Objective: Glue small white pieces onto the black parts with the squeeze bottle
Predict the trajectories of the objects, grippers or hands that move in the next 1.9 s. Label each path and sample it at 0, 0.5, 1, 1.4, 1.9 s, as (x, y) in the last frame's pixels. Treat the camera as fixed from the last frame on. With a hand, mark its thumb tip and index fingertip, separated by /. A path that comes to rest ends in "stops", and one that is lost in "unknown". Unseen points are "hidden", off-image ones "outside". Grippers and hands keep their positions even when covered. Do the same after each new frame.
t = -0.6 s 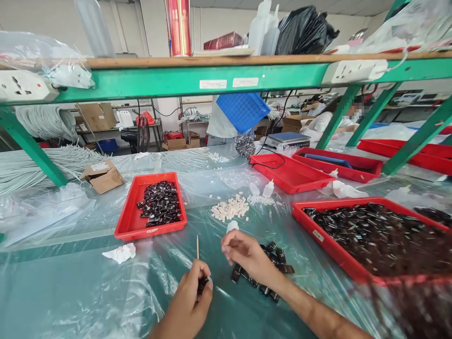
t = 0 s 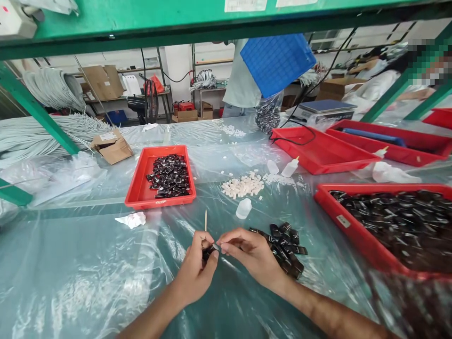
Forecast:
thin wooden stick: (206, 225) (206, 228) (204, 230) (204, 236) (204, 231)
small black plastic part: (210, 250) (212, 255) (218, 259) (219, 261) (208, 256)
left hand: (216, 248)/(213, 248) (217, 255)/(213, 255) (221, 263)/(221, 264) (223, 266)/(222, 268) (215, 257)/(206, 256)
right hand: (220, 246)/(219, 245) (220, 251)/(217, 251) (228, 260)/(220, 262) (231, 269)/(218, 262) (242, 249)/(227, 240)

